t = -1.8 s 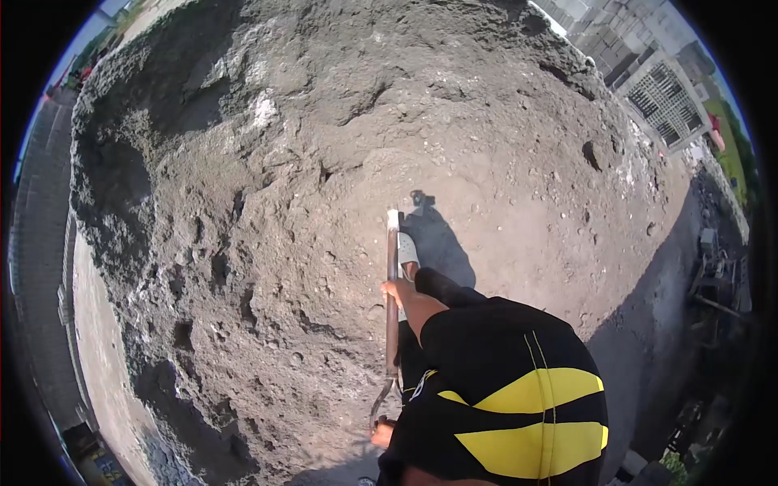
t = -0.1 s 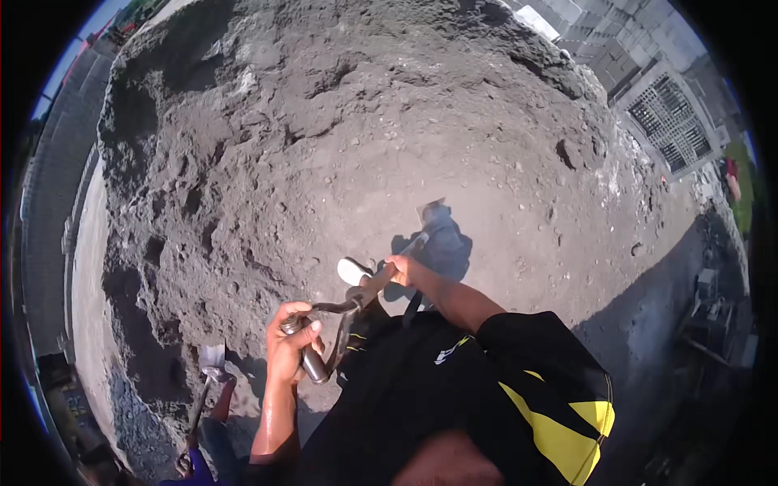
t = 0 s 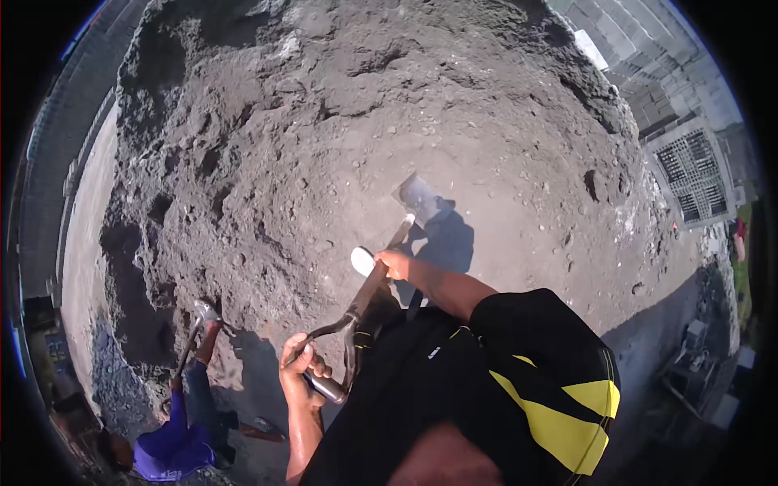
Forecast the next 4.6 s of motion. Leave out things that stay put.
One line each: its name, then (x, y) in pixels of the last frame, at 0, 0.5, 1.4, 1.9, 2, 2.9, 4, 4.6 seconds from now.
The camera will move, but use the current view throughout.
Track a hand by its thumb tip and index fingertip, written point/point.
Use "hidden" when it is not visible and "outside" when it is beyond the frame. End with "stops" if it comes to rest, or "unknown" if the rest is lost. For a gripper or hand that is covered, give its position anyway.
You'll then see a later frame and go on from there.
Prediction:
D-handle metal shovel: (378, 275) (348, 166) (357, 185) (370, 210) (361, 217) (530, 368) (388, 288) (389, 250)
left hand: (311, 343)/(305, 335) (328, 192)/(323, 191) (328, 251)/(329, 254) (339, 293)/(340, 295) (322, 299)/(322, 302) (505, 346)/(505, 339) (392, 341)/(383, 335) (386, 311)/(393, 312)
right hand: (375, 253)/(377, 255) (350, 199)/(352, 202) (363, 187)/(377, 200) (365, 202)/(368, 204) (361, 206)/(362, 209) (546, 368)/(544, 371) (394, 301)/(399, 312) (403, 275)/(410, 292)

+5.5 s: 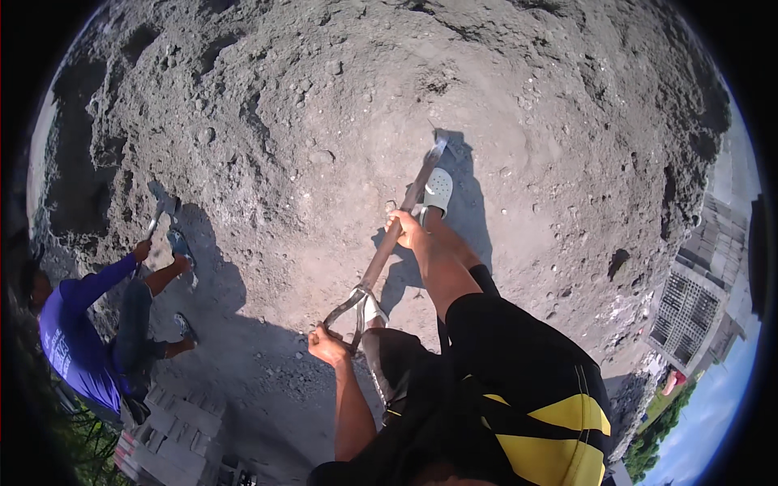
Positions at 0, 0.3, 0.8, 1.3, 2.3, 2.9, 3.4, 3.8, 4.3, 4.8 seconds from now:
D-handle metal shovel: (394, 233) (411, 282) (480, 430) (410, 382) (452, 202) (434, 178) (437, 175) (545, 332) (532, 394) (438, 281)
left hand: (319, 323)/(327, 332) (305, 319)/(301, 329) (435, 437)/(418, 429) (329, 443)/(335, 436) (407, 274)/(410, 280) (369, 261)/(357, 264) (329, 210)/(323, 216) (505, 340)/(505, 334) (451, 388)/(455, 379) (374, 355)/(369, 352)
right hand: (390, 212)/(391, 216) (438, 239)/(440, 242) (510, 400)/(506, 404) (411, 340)/(413, 341) (421, 261)/(426, 268) (431, 153)/(429, 161) (460, 150)/(460, 153) (569, 312)/(567, 320) (560, 372)/(555, 378) (428, 271)/(426, 274)

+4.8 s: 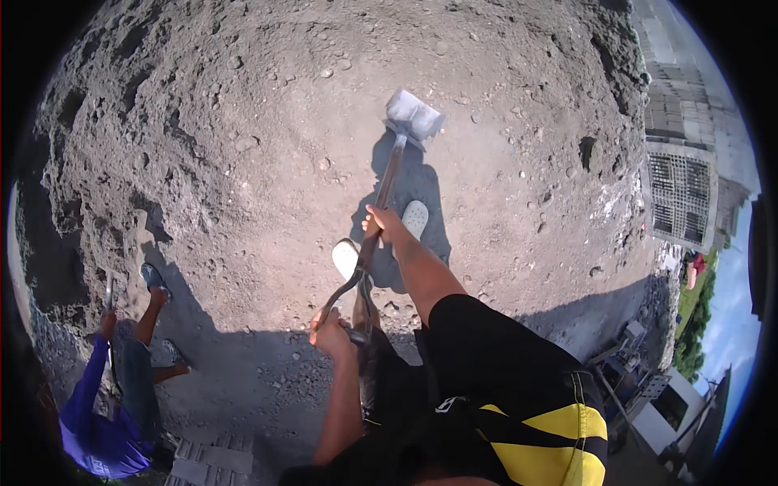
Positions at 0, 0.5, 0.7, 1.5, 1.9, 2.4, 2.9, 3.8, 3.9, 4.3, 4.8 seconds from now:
D-handle metal shovel: (381, 207) (406, 180) (415, 147) (408, 116) (409, 105) (564, 241) (526, 295) (350, 171) (354, 157) (319, 112) (304, 98)
left hand: (337, 307)/(331, 306) (364, 275)/(379, 273) (371, 232)/(388, 230) (355, 170)/(364, 183) (325, 141)/(326, 156) (535, 207)/(518, 199) (422, 370)/(424, 352) (361, 252)/(366, 246) (363, 252)/(371, 249) (324, 202)/(334, 202) (260, 168)/(270, 175)
right hand: (372, 205)/(372, 211) (399, 245)/(400, 266) (401, 203)/(408, 224) (400, 112)/(396, 115) (403, 98)/(403, 102) (592, 240)/(584, 246) (532, 242)/(533, 249) (389, 215)/(393, 236) (388, 216)/(394, 237) (337, 166)/(344, 192) (306, 84)/(312, 93)

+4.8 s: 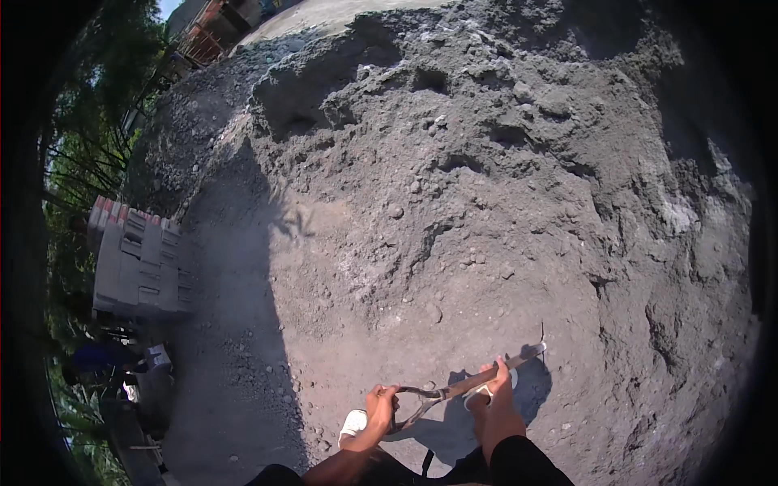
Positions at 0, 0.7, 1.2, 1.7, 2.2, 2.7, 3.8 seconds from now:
D-handle metal shovel: (473, 382) (466, 407) (425, 472) outside outside (265, 424) (339, 249)
left hand: (396, 385)/(392, 394) (370, 393)/(366, 400) (359, 409)/(356, 401) outside outside (176, 428)/(179, 425) (308, 277)/(311, 279)
right hand: (497, 361)/(490, 367) (495, 391)/(496, 396) (470, 464)/(465, 470) outside outside (317, 394)/(317, 398) (345, 273)/(348, 286)

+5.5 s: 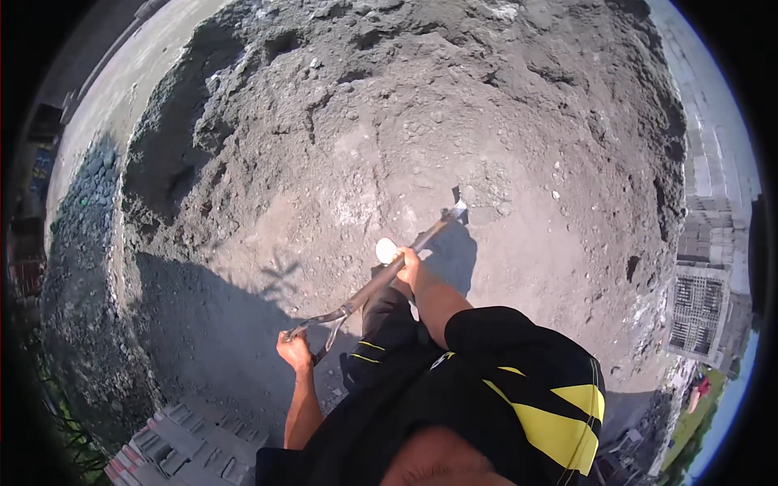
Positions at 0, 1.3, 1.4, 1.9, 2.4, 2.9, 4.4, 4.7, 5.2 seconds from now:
D-handle metal shovel: (387, 276) (469, 356) (431, 338) (369, 250) (375, 217) (380, 228) (531, 435) outside (484, 389)
left hand: (304, 329)/(300, 333) (419, 404)/(415, 393) (382, 412)/(374, 405) (361, 295)/(351, 296) (376, 267)/(376, 267) (377, 308)/(377, 309) (526, 376)/(527, 374) (541, 479)/(547, 483) (450, 445)/(448, 429)
right hand: (401, 245)/(403, 251) (476, 321)/(476, 326) (431, 300)/(432, 305) (372, 269)/(377, 285) (388, 236)/(394, 246) (378, 220)/(389, 221) (536, 438)/(535, 438) outside (480, 350)/(478, 353)

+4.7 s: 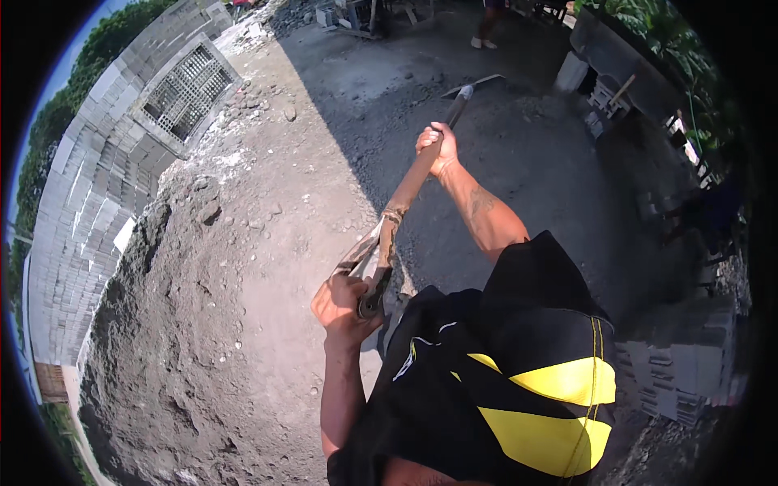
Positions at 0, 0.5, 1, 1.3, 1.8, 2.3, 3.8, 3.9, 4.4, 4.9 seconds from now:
D-handle metal shovel: (413, 182) (381, 382) (440, 446) (420, 480) (430, 484) (429, 452) (350, 328) (352, 336) (431, 394) (423, 398)
left hand: (374, 290)/(366, 291) (427, 443)/(417, 452) (497, 441)/(498, 440) (445, 478)/(448, 479) (471, 473)/(470, 473) (479, 433)/(481, 433) (347, 431)/(342, 435) (377, 435)/(372, 438) (500, 375)/(504, 375) (442, 369)/(439, 369)
right hand: (432, 126)/(434, 135) (369, 373)/(372, 372) (447, 437)/(446, 431) (426, 462)/(432, 459) (455, 461)/(456, 451) (425, 448)/(421, 439) (327, 247)/(338, 251) (326, 291)/(335, 291) (430, 387)/(431, 382) (420, 375)/(421, 359)

